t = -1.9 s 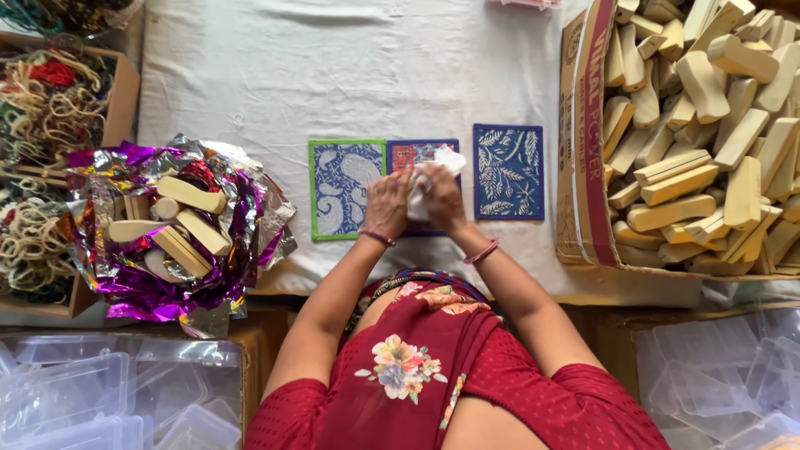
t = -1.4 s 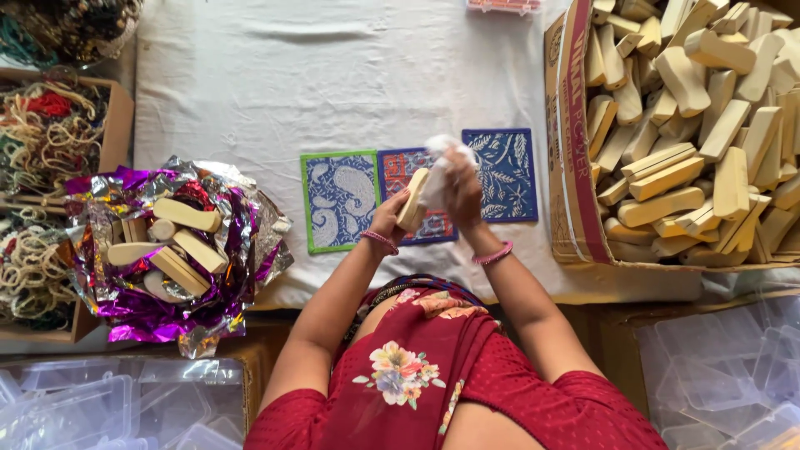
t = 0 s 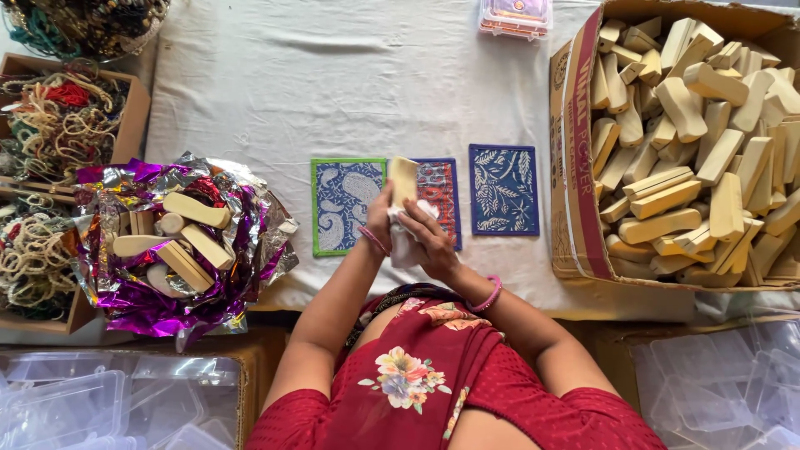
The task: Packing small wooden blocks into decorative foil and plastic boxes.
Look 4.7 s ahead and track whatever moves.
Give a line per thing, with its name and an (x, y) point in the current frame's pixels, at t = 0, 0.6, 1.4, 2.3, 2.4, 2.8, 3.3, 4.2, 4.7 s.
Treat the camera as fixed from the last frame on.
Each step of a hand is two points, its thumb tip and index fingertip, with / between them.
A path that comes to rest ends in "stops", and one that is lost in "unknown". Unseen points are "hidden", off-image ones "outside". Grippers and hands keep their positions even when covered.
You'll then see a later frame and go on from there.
white cloth: (410, 233) (402, 225) (459, 177) (417, 195) (426, 195) (425, 192) (437, 189) (442, 195) (430, 189)
small stack of wooden blocks: (402, 184) (382, 182) (432, 197) (405, 215) (402, 217) (395, 218) (408, 217) (443, 177) (432, 191)
left hand: (383, 179)/(404, 178) (374, 182)/(378, 171) (422, 211)/(412, 196) (407, 214)/(395, 196) (403, 222)/(387, 182) (397, 226)/(378, 187) (405, 233)/(381, 189) (430, 199)/(435, 192) (437, 218)/(437, 208)
right hand: (409, 233)/(403, 215) (406, 223)/(401, 201) (454, 171)/(457, 164) (398, 211)/(398, 190) (414, 208)/(416, 187) (405, 210)/(407, 189) (428, 199)/(429, 181) (428, 216)/(427, 196) (428, 208)/(428, 189)

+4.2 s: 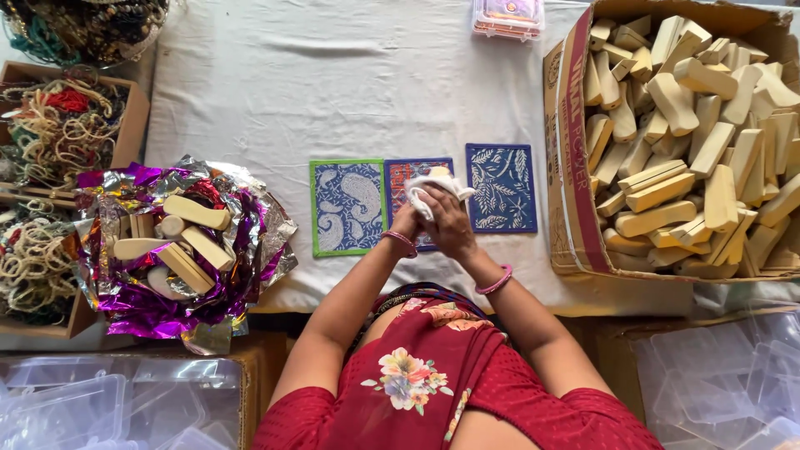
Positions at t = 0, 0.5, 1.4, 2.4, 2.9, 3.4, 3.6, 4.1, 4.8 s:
white cloth: (435, 191) (422, 185) (467, 186) (458, 198) stops
small stack of wooden blocks: (438, 176) (424, 190) (390, 223) stops
pile of purple and silver foil holding blocks: (182, 250) (182, 250) (182, 250) (165, 252) (168, 254) (167, 266) (172, 267) (178, 234) (171, 236)
red and silver foil sheet: (206, 195) (206, 195) (206, 195) (206, 195) (206, 195) (206, 195) (206, 195) (206, 195) (224, 185)
left hand: (425, 199)/(430, 191) (432, 217)/(431, 206) (377, 217)/(365, 199) (111, 284)/(69, 306) (86, 312)/(82, 333) (106, 329)/(106, 338) (113, 331)/(108, 340) (110, 275)/(102, 295) (246, 211)/(228, 201)
right hand: (422, 213)/(421, 194) (422, 205)/(422, 187) (405, 181)/(406, 168) (260, 194)/(264, 204) (250, 181)/(246, 197) (252, 182)/(250, 186) (246, 189)/(251, 193) (258, 175)/(267, 162) (241, 190)/(243, 184)

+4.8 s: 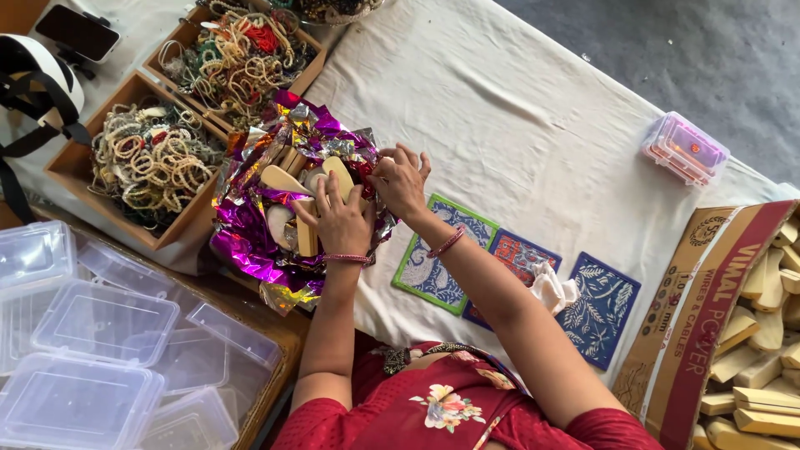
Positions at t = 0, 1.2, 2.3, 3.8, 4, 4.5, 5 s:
small stack of wooden blocks: (517, 307) (517, 307) (517, 307) (517, 307) (517, 307) (594, 276) (511, 272)
pile of purple and silver foil holding blocks: (302, 198) (307, 175) stops
red and silver foil sheet: (364, 171) (366, 182) (368, 179) (522, 243) (520, 254) (516, 256) (501, 281)
left hand: (366, 203)/(356, 186) (301, 217)/(271, 198) (362, 202)/(354, 192) (473, 230)/(469, 224) (463, 233)/(462, 228) (457, 254)/(466, 227) (440, 283)/(455, 262)
right hand: (370, 181)/(375, 177) (374, 179)/(378, 176) (369, 175)/(375, 172) (497, 302)/(531, 264) (492, 302)/(498, 277) (544, 276)/(579, 261) (481, 281)/(492, 255)

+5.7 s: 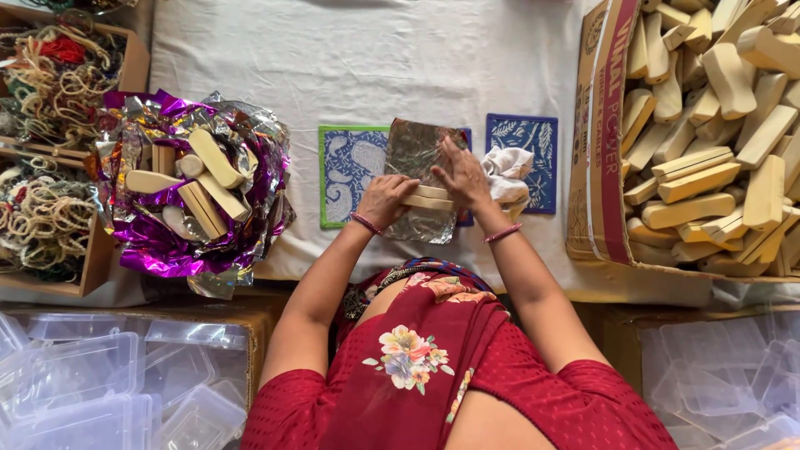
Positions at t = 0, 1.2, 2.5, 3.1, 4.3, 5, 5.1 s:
red and silver foil sheet: (422, 179) (427, 164) stops
left hand: (408, 207)/(417, 179) (410, 201)/(403, 194) (405, 169)/(397, 163) (416, 193)/(420, 164) (413, 184)/(408, 162) (410, 166)/(405, 155) (409, 165)/(403, 155)
right hand: (431, 169)/(447, 135) (449, 202)/(452, 200) (429, 192)/(423, 176) (431, 177)/(423, 163) (436, 187)/(433, 165) (437, 174)/(436, 155) (436, 172)/(436, 156)

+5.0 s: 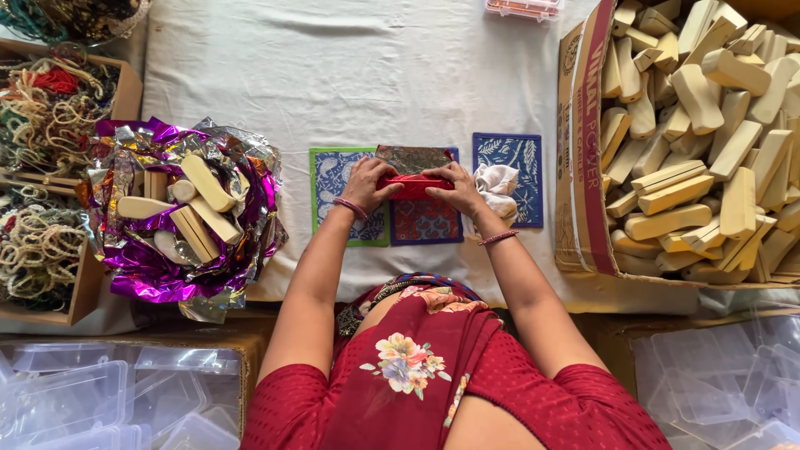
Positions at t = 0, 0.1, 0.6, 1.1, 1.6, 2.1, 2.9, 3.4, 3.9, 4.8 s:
left hand: (400, 186)/(394, 175) (399, 184)/(393, 175) (395, 165)/(395, 158) (421, 176)/(417, 172) (415, 173)/(414, 170) (416, 172)/(418, 167) (408, 185)/(404, 171) (405, 183)/(400, 174) (384, 183)/(384, 178) (398, 181)/(401, 180)
right hand: (426, 192)/(424, 174) (425, 190)/(425, 175) (453, 154)/(453, 158) (422, 157)/(436, 142) (421, 160)/(433, 151) (422, 177)/(423, 155) (426, 185)/(416, 164) (427, 175)/(426, 152) (428, 184)/(430, 177) (427, 200)/(418, 182)

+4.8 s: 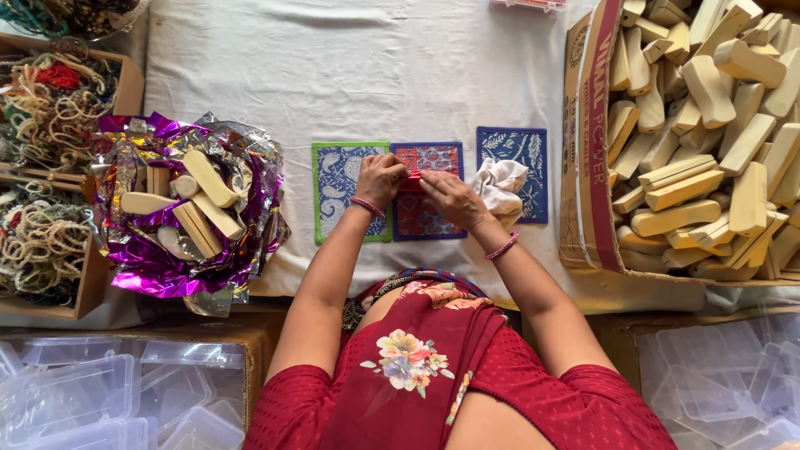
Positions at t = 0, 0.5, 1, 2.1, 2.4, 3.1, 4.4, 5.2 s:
red and silver foil sheet: (414, 180) (418, 179) (407, 179) (401, 192) (408, 188) (466, 156) (406, 185) (414, 185)
clear plastic box: hidden hidden hidden outside (233, 233) (391, 190) (420, 178) (420, 178)
left hand: (403, 177)/(405, 175) (410, 190)/(411, 171) (359, 200)/(345, 179) (59, 442)/outside (296, 256)/(226, 212) (381, 240)/(359, 173) (404, 203)/(380, 167) (397, 188)/(396, 176)
right hand: (431, 196)/(423, 177) (430, 191)/(420, 172) (428, 190)/(414, 175) (422, 202)/(413, 190) (434, 199)/(418, 186) (474, 163)/(476, 153) (428, 189)/(423, 180) (423, 203)/(419, 179)

